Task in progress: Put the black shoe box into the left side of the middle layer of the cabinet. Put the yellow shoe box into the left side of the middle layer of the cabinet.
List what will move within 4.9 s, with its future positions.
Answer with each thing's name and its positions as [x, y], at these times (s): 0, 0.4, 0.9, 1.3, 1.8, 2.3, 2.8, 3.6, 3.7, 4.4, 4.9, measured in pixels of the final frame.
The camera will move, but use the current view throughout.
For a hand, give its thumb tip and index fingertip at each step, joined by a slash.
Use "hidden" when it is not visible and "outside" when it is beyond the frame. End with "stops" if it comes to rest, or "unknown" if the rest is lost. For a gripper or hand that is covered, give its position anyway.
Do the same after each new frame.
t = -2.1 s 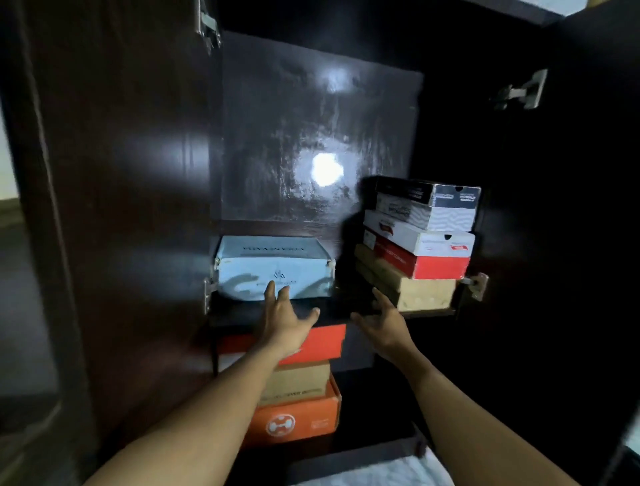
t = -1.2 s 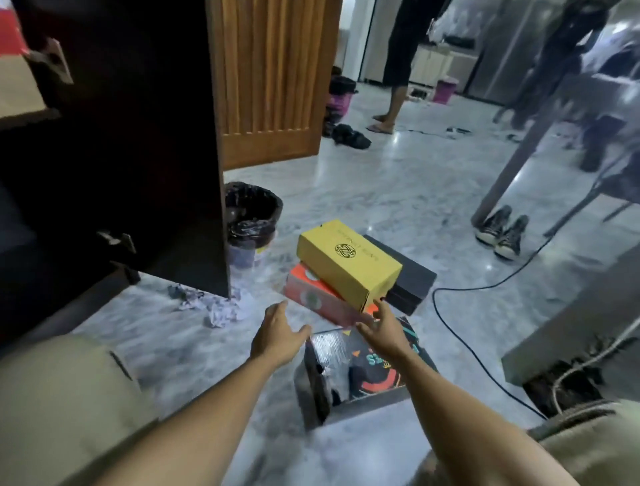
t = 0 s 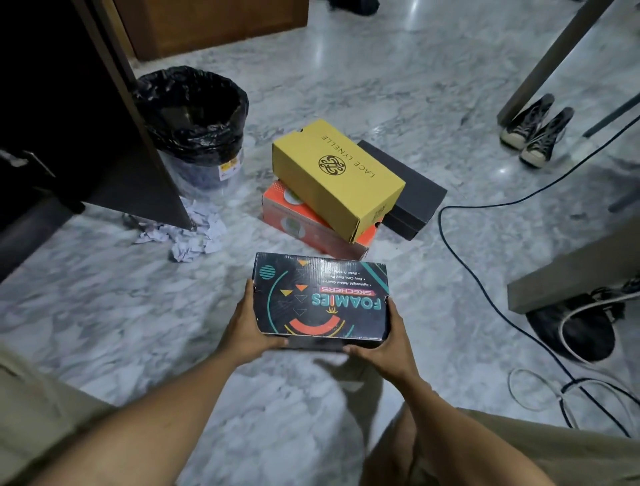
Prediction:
black Foamies shoe box: [320, 301] [268, 284] outside hidden hidden hidden hidden hidden hidden hidden hidden
yellow shoe box: [337, 178] [337, 178] [337, 178] [337, 178] [337, 178] [337, 178] [337, 178] [337, 178] [337, 178] [337, 178] [330, 160]
left hand: [292, 342]/[247, 276] [243, 334]/[189, 258] outside unknown
right hand: [345, 348]/[382, 295] [305, 328]/[340, 267] outside/[70, 152] outside unknown

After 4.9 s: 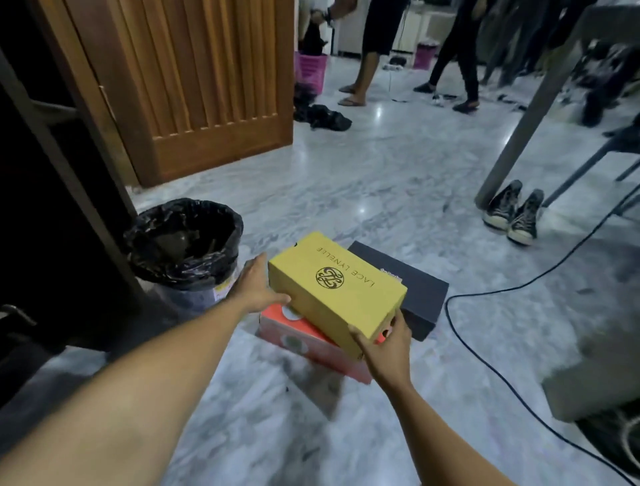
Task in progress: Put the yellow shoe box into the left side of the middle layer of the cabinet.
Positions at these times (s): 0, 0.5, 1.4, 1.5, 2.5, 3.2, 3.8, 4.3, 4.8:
yellow shoe box: [336, 289] [343, 300] [334, 326] [326, 331] hidden hidden hidden hidden hidden
left hand: [293, 301]/[264, 252] [312, 321]/[274, 274] [306, 353]/[284, 311] [297, 359]/[271, 313] unknown
right hand: [347, 327]/[387, 306] [357, 329]/[393, 302] [362, 359]/[393, 314] [357, 367]/[387, 318] outside unknown

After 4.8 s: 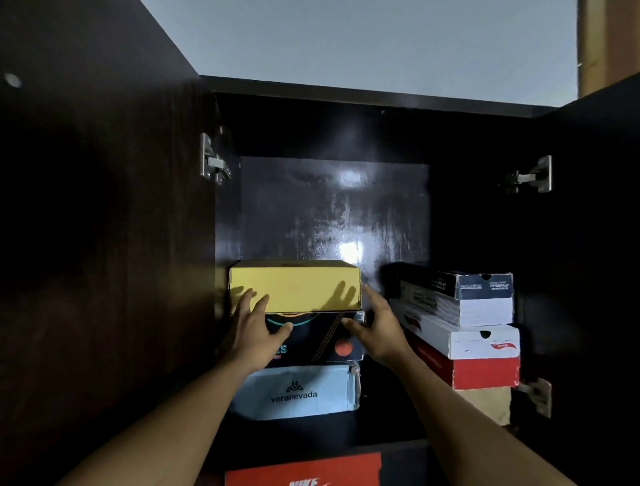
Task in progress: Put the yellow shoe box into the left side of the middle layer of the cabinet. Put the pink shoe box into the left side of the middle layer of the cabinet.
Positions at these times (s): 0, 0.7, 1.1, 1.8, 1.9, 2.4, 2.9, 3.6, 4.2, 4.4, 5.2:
pink GoWalk shoe box: hidden hidden hidden hidden hidden hidden hidden hidden outside [390, 357] [318, 248]
left hand: [290, 321]/[266, 294] outside outside unknown
right hand: [345, 320]/[363, 284] outside unknown

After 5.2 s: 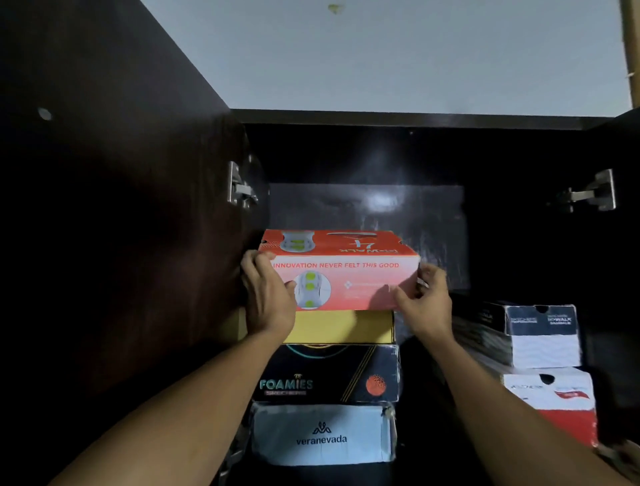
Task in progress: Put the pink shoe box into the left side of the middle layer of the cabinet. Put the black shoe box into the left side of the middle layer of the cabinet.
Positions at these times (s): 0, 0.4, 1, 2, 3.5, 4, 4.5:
pink GoWalk shoe box: [338, 271] [325, 267] [332, 266] stops
left hand: [294, 285]/[273, 260] [304, 309]/[289, 280] [324, 311]/[303, 283] outside unknown
right hand: [391, 289]/[418, 266] [368, 305]/[383, 272] [381, 307]/[401, 280] unknown

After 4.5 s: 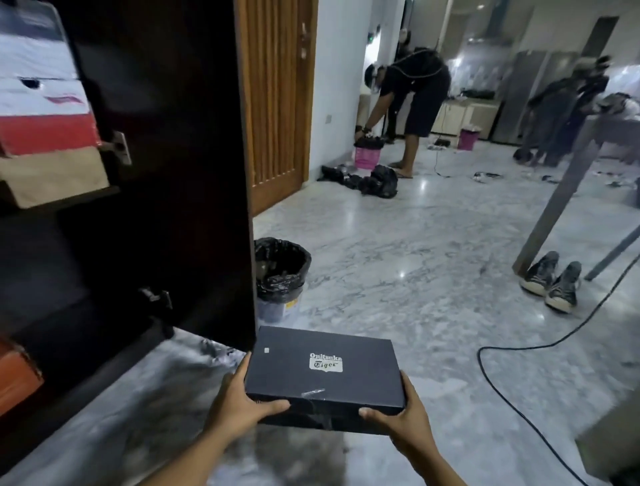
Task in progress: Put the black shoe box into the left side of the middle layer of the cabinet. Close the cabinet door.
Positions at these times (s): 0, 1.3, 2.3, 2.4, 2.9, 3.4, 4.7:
right hand: [360, 416]/[381, 372] outside outside outside outside outside [245, 301]/[268, 264]

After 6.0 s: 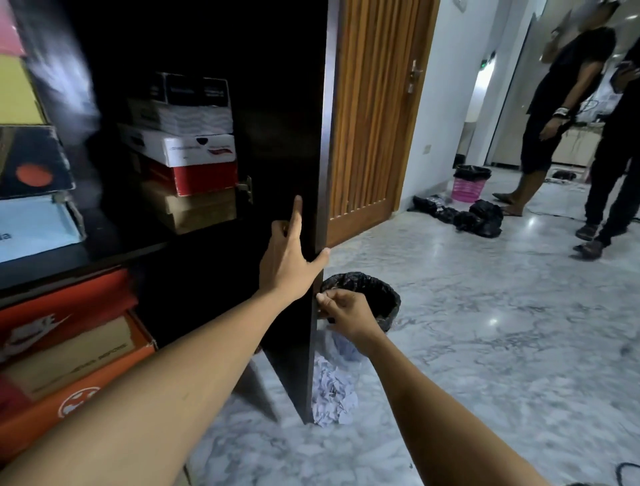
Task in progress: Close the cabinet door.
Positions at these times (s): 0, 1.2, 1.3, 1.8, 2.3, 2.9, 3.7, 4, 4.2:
dark cabinet door, right-hinged: [295, 185] [154, 147] [153, 152] [156, 157] [34, 83] stops
left hand: [329, 247]/[294, 193] [113, 246]/[58, 176] [105, 241]/[52, 171] [105, 251]/[70, 188] outside unknown
right hand: [318, 298]/[318, 307] [124, 289]/[164, 230] [118, 282]/[158, 227] [130, 289]/[159, 238] [29, 267]/[78, 201] unknown

